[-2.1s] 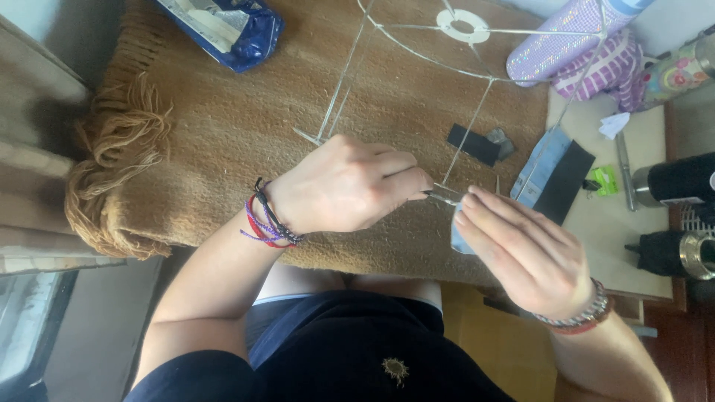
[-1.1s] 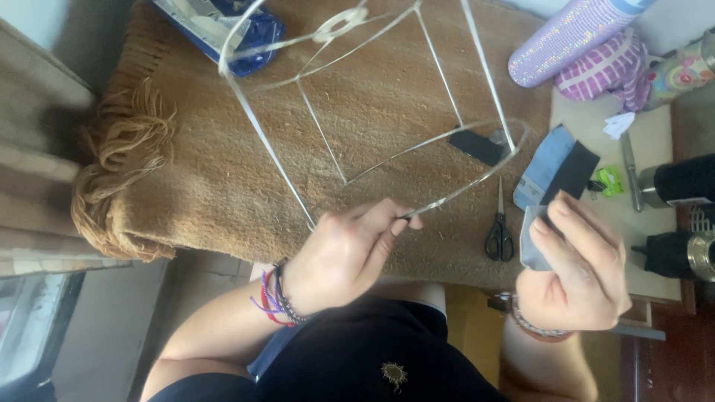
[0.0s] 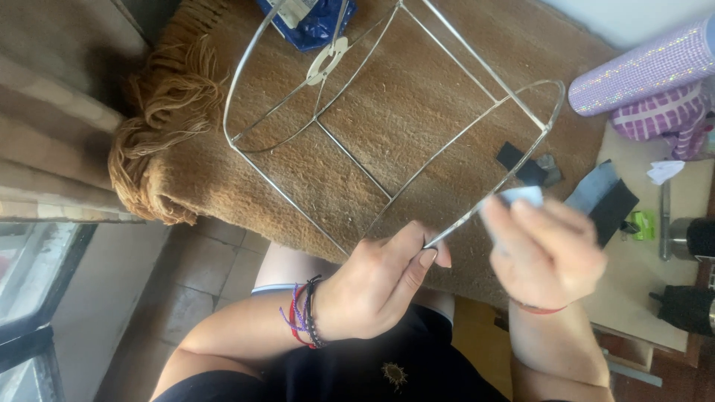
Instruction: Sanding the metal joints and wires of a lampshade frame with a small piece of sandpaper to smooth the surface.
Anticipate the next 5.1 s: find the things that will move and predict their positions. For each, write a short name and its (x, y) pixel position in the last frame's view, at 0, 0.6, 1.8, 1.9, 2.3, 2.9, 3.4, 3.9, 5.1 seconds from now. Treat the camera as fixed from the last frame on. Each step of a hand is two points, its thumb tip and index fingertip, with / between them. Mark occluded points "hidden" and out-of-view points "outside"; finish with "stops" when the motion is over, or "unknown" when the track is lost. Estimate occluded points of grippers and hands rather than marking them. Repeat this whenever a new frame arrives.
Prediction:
wire lampshade frame: (385, 121) (392, 118) (406, 109) (406, 108) (422, 94) (441, 94) (446, 90) (463, 95) (441, 123)
small folded blue-backed sandpaper: (514, 207) (495, 211) (495, 205) (482, 197) (526, 211) (501, 212) (503, 254) (645, 215) (485, 257)
left hand: (426, 257)/(440, 262) (433, 252)/(444, 257) (440, 240)/(456, 239) (449, 240)/(455, 240) (453, 228)/(452, 227) (462, 237)/(464, 236) (458, 230)/(457, 231) (456, 233)/(444, 224) (481, 248)/(419, 218)
right hand: (499, 208)/(492, 203) (465, 212)/(472, 215) (505, 197)/(489, 175) (516, 196)/(478, 169) (569, 227)/(525, 182) (535, 226)/(502, 191) (536, 287)/(499, 231) (642, 230)/(645, 194) (481, 253)/(480, 236)

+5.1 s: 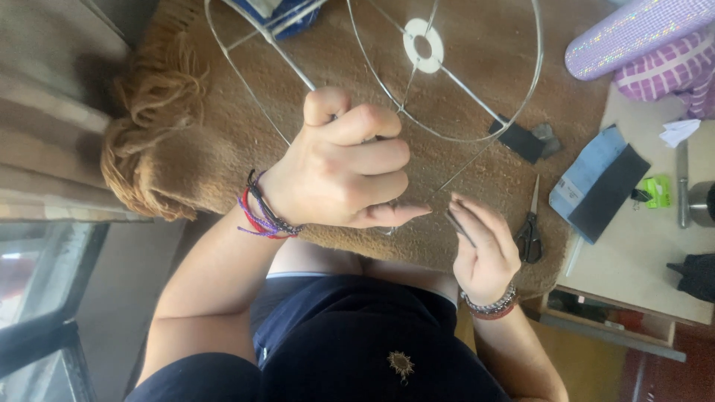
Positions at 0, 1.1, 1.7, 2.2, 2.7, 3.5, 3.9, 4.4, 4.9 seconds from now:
wire lampshade frame: (380, 84) (372, 85) (429, 129) (435, 134) (438, 136) (442, 135) (438, 135) (440, 134) (435, 126)
small folded blue-backed sandpaper: (460, 227) hidden (441, 204) hidden hidden hidden hidden (484, 268) (438, 204)
left hand: (430, 210)/(372, 186) (436, 173)/(371, 171) (430, 252)/(404, 199) (448, 280)/(425, 207) (444, 284)/(422, 212) (449, 284)/(422, 213) (446, 279)/(407, 210) (448, 288)/(417, 215) (424, 259)/(375, 199)
right hand: (456, 223)/(454, 206) (411, 210)/(412, 205) (450, 207)/(441, 205) (456, 260)/(438, 231) (465, 267)/(441, 242) (480, 281)/(448, 244) (467, 277)/(448, 251) (528, 318)/(491, 282) (425, 231)/(423, 228)

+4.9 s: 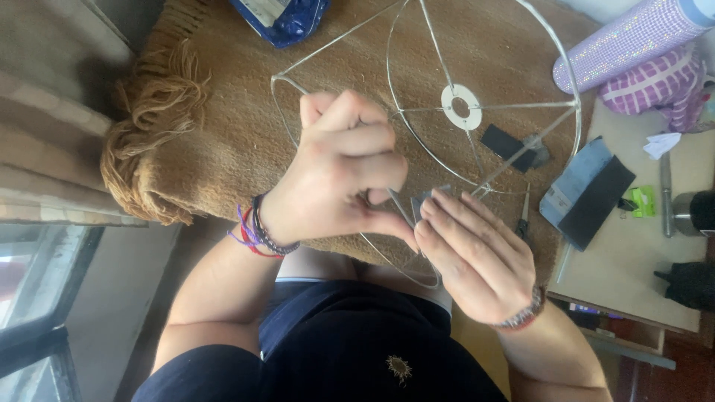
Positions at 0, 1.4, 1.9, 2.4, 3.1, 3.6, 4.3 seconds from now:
wire lampshade frame: (427, 128) (451, 174) (460, 174) (465, 173) (469, 173) (473, 172) (461, 155)
small folded blue-backed sandpaper: (430, 204) (443, 204) (449, 208) (464, 204) (475, 197) (487, 179) (478, 188)
left hand: (416, 254)/(370, 197) (398, 224)/(353, 174) (408, 239)/(366, 183) (428, 243)/(364, 202) (431, 245)/(363, 203) (420, 243)/(355, 195) (381, 176)/(320, 151)
right hand: (418, 230)/(416, 226) (437, 191)/(475, 163) (425, 208)/(449, 184) (439, 211)/(440, 172) (446, 198)/(432, 155) (464, 178)/(468, 203) (458, 185)/(477, 179)

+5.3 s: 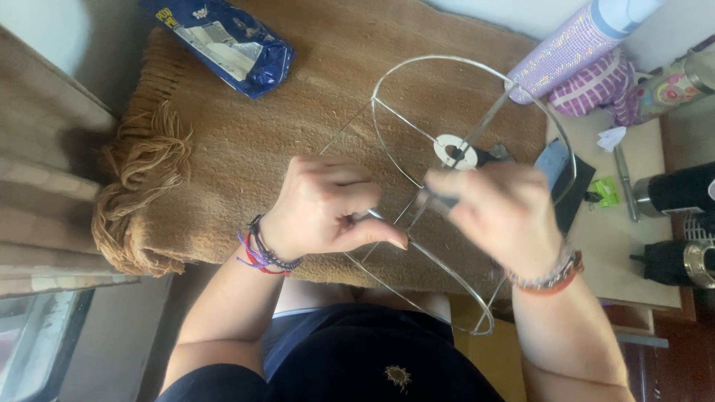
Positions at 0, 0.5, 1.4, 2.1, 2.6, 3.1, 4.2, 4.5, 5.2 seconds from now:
wire lampshade frame: (441, 181) (444, 185) (425, 111) (382, 136) (407, 127) (432, 134) (447, 146) (451, 144) (448, 141)
small folded blue-backed sandpaper: (439, 201) (435, 214) (494, 226) (442, 194) (480, 235) (439, 223) hidden hidden hidden
left hand: (406, 247)/(345, 216) (415, 253)/(353, 224) (352, 116)/(375, 105) (296, 204)/(312, 198) (314, 161)/(331, 185) (340, 154)/(351, 182) (367, 184)/(381, 213) (372, 185)/(385, 214) (373, 188)/(390, 208)
right hand: (420, 200)/(433, 179) (421, 217)/(430, 197) (486, 209)/(475, 214) (424, 185)/(427, 189) (484, 231)/(477, 227) (445, 225)/(440, 212) (430, 228)/(415, 212) (423, 237)/(407, 223) (422, 238)/(408, 229)

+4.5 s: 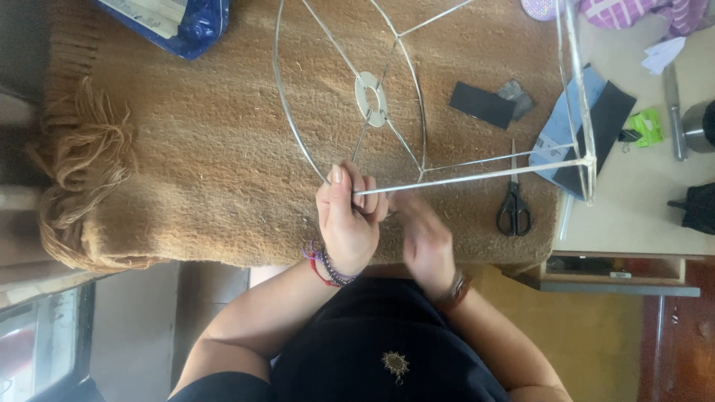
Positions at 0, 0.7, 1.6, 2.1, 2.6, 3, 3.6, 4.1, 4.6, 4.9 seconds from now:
wire lampshade frame: (436, 103) (430, 100) (439, 97) (440, 90) (429, 88) (418, 83) (407, 76) (355, 46) (317, 77) (317, 78)
small folded blue-backed sandpaper: hidden hidden hidden hidden hidden hidden (412, 168) (392, 163) (423, 187) (352, 216)
left hand: (336, 168)/(356, 203) (335, 174)/(360, 197) (359, 182)/(378, 137) (367, 181)/(386, 138) (352, 180)/(371, 151) (332, 167)/(347, 150) (318, 163)/(329, 149) (206, 121)/(251, 89) (201, 183)/(251, 215) (201, 174)/(248, 209)
right hand: (413, 214)/(393, 199) (411, 215)/(394, 206) (420, 217)/(402, 205) (400, 228)/(384, 219) (407, 221)/(391, 211) (431, 192)/(410, 180) (429, 173)/(408, 165) (395, 164)/(386, 159) (420, 190)/(418, 185) (360, 217)/(354, 223)

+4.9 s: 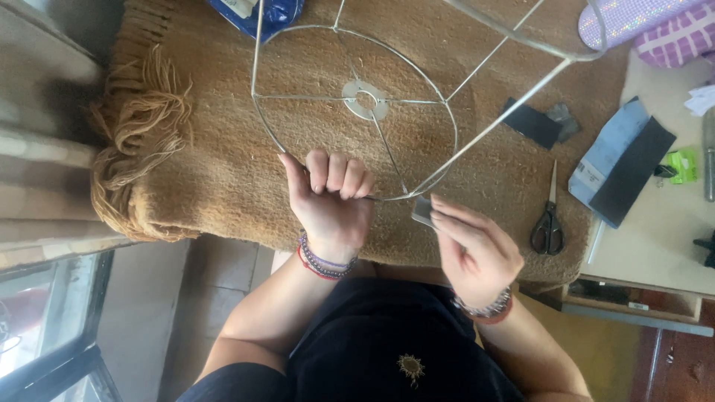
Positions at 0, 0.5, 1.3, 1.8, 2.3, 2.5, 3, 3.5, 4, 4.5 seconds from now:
wire lampshade frame: (408, 76) (412, 72) (439, 88) (415, 92) (415, 94) (416, 90) (415, 83) (413, 77) (428, 87) (447, 93)
small folded blue-backed sandpaper: (425, 212) (460, 196) (516, 171) (476, 211) (496, 208) (486, 211) (475, 216) (494, 204) (520, 178) (521, 195)
left hand: (277, 154)/(317, 193) (279, 139)/(314, 181) (423, 239)/(406, 182) (466, 227)/(451, 219) (469, 225)/(447, 228) (462, 224)/(442, 228) (453, 224)/(437, 226) (446, 218)/(431, 223) (457, 226)/(439, 228) (473, 229)/(452, 229)
right hand: (431, 214)/(427, 220) (401, 209)/(379, 195) (542, 183)/(526, 163) (500, 220)/(478, 211) (517, 204)/(498, 199) (512, 216)/(495, 212) (513, 208)/(494, 198) (534, 190)/(523, 185) (537, 194)/(521, 172) (537, 215)/(521, 199)

